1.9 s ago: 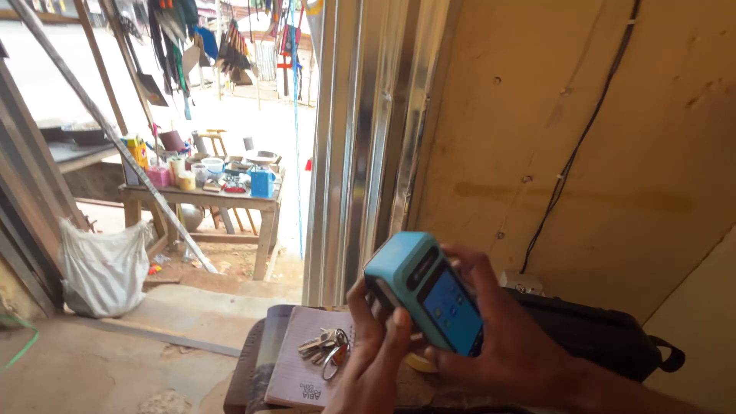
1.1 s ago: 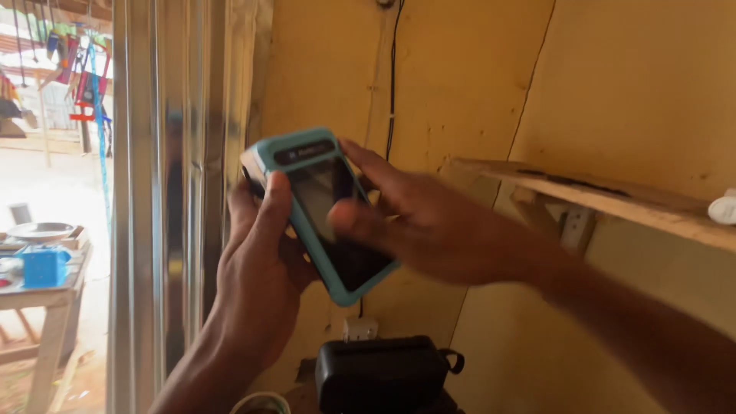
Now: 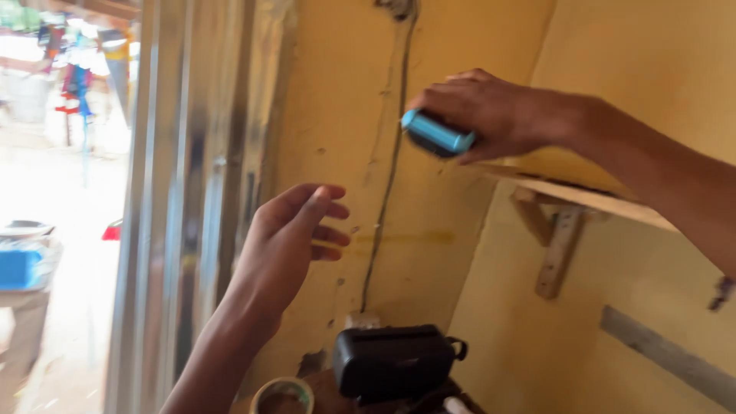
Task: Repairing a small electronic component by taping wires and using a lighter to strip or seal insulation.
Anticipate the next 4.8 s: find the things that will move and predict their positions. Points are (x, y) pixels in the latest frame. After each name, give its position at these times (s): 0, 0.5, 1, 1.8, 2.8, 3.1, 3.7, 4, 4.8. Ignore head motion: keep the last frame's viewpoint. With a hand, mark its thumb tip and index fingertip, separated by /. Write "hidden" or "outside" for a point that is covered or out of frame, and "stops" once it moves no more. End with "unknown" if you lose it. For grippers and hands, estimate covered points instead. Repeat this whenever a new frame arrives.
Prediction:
blue handheld payment terminal: (439, 130) (522, 139) (548, 153) (556, 159) (537, 167) (524, 173) hidden hidden hidden
yellow tape roll: (282, 399) (282, 399) (282, 399) (282, 399) (282, 399) (282, 399) (296, 395) (298, 407) (296, 373)
left hand: (322, 192)/(344, 196) (389, 210)/(393, 209) (389, 211)/(393, 200) (386, 210)/(391, 195) (373, 206)/(372, 191) (324, 188)/(323, 187) (333, 254)/(338, 253) (381, 271)/(378, 276) (283, 351)/(289, 361)
right hand: (451, 163)/(413, 119) (550, 153)/(518, 143) (573, 172)/(541, 154) (590, 176)/(545, 156) (444, 134)/(431, 104) (318, 180)/(308, 142) outside outside (328, 388)/(313, 342)

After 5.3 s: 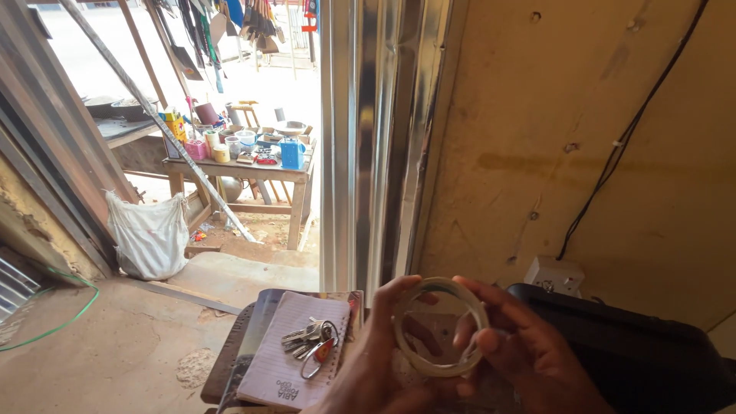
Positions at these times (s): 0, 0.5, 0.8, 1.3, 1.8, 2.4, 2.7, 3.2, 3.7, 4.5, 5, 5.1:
yellow tape roll: (440, 328) (439, 339) (442, 346) (443, 344) (446, 348) (439, 349) (445, 349) (444, 347) (441, 343) (441, 338) stops
left hand: (455, 385)/(411, 279) (456, 399)/(430, 281) outside/(440, 297) (469, 401)/(402, 300) (446, 377)/(416, 308) (417, 335)/(434, 319) (422, 345)/(434, 312) (392, 312)/(431, 312) (381, 312)/(418, 287) (426, 352)/(416, 284) (394, 310)/(416, 284) (395, 310)/(412, 281)
right hand: (488, 333)/(467, 292) (475, 372)/(470, 297) (473, 388)/(465, 302) (479, 375)/(474, 296) (481, 373)/(478, 310) (486, 379)/(480, 337) (490, 372)/(485, 332) (486, 383)/(485, 334) (493, 365)/(487, 320) (468, 396)/(462, 309) (458, 392)/(465, 295) (467, 382)/(460, 314)

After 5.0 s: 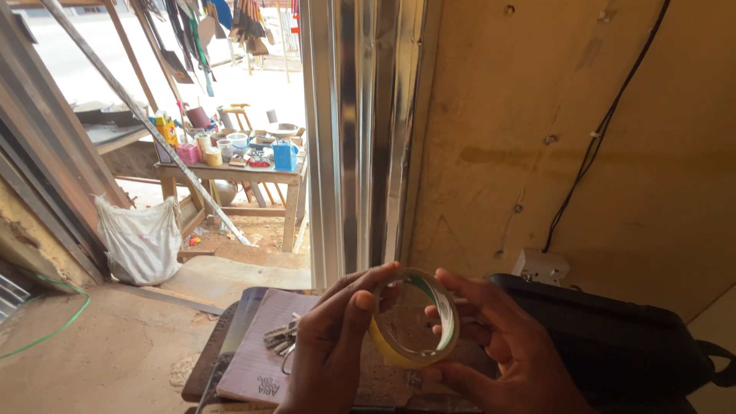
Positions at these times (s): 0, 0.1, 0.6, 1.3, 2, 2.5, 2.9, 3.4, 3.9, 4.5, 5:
yellow tape roll: (413, 319) (415, 315) (412, 314) (423, 315) (434, 332) (444, 351) (445, 332) (402, 308) (414, 342) stops
left hand: (366, 291)/(391, 267) (368, 291)/(388, 264) (384, 313)/(392, 267) (383, 309)/(393, 293) (437, 390)/(421, 285) outside/(422, 304) (436, 389)/(420, 290) (422, 352)/(389, 270) (419, 386)/(416, 294) (425, 387)/(412, 304) (429, 381)/(415, 303)
right hand: (432, 371)/(442, 278) (441, 360)/(436, 297) (446, 359)/(433, 317) (472, 323)/(462, 284) (451, 390)/(453, 287) outside/(441, 302) (448, 390)/(452, 287) (458, 341)/(459, 278) (443, 373)/(433, 308) (445, 370)/(431, 333) (449, 367)/(434, 333)

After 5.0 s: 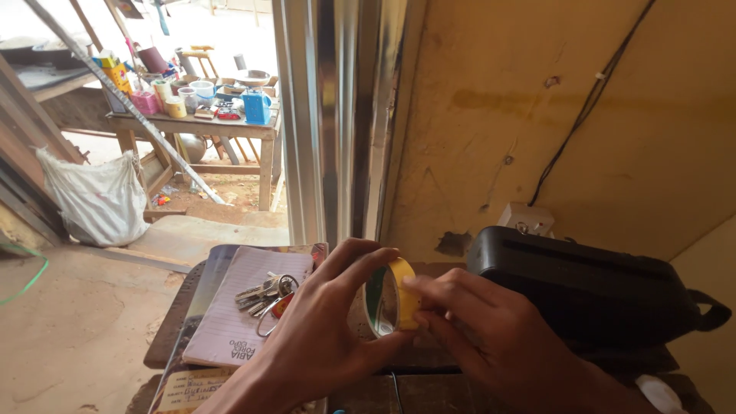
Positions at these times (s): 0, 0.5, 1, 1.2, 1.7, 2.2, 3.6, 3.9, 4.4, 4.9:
yellow tape roll: (391, 299) (389, 299) (381, 294) (385, 297) (397, 282) (382, 304) (395, 300) (378, 297) (399, 320) (385, 289)
left hand: (406, 335)/(392, 253) (401, 337)/(388, 252) (394, 328)/(399, 245) (399, 346)/(404, 240) (407, 343)/(371, 219) (412, 344)/(379, 248) (408, 356)/(408, 275) (408, 370)/(334, 220) (415, 368)/(407, 281) (418, 344)/(346, 227)
right hand: (428, 320)/(413, 284) (423, 324)/(417, 302) (429, 313)/(419, 266) (424, 328)/(413, 286) (448, 292)/(439, 251) (421, 350)/(413, 293) (423, 313)/(427, 268) (418, 308)/(406, 286) (409, 331)/(409, 263) (430, 287)/(417, 271)

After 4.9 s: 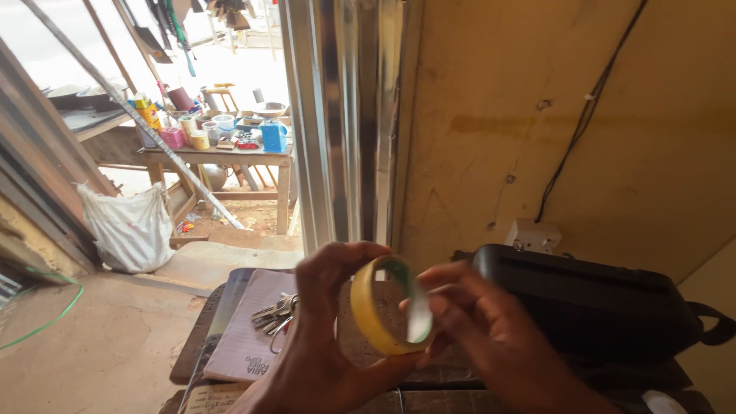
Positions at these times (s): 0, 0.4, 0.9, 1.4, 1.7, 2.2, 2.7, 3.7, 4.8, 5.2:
yellow tape roll: (391, 305) (387, 311) (405, 304) (404, 300) (396, 293) (388, 294) (390, 299) (418, 343) (424, 335) (425, 353)
left hand: (420, 354)/(353, 247) (404, 359)/(375, 262) (417, 355)/(374, 253) (414, 356)/(377, 252) (413, 339)/(377, 249) (385, 295)/(379, 253) (358, 277)/(384, 258) (407, 331)/(423, 312) (404, 327)/(420, 325) (410, 340)/(416, 329)
right hand: (434, 303)/(422, 289) (435, 331)/(426, 272) (438, 321)/(439, 279) (444, 314)/(436, 269) (435, 318)/(431, 287) (432, 334)/(425, 300) (421, 340)/(414, 313) (413, 379)/(407, 378) (423, 348)/(431, 379) (439, 348)/(419, 377)

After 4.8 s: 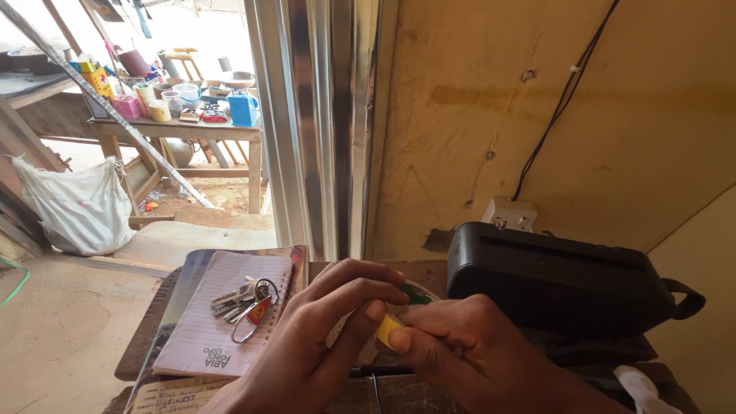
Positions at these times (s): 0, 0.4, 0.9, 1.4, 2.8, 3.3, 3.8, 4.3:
yellow tape roll: (403, 316) (403, 335) (404, 347) (412, 355) (415, 372) (403, 376) (401, 379) (388, 381)
left hand: (381, 309)/(398, 305) (388, 323)/(394, 310) (385, 351)/(386, 308) (401, 379)/(393, 301) (388, 374)/(386, 353) (389, 374)/(371, 370) (384, 384)/(380, 361) (379, 389)/(365, 381)
right hand: (401, 330)/(410, 361) (418, 330)/(397, 359) (412, 340)/(450, 376) (439, 347)/(414, 350) (459, 377)/(418, 350) (416, 380)/(405, 390) (446, 395)/(406, 366) (403, 396)/(402, 409)

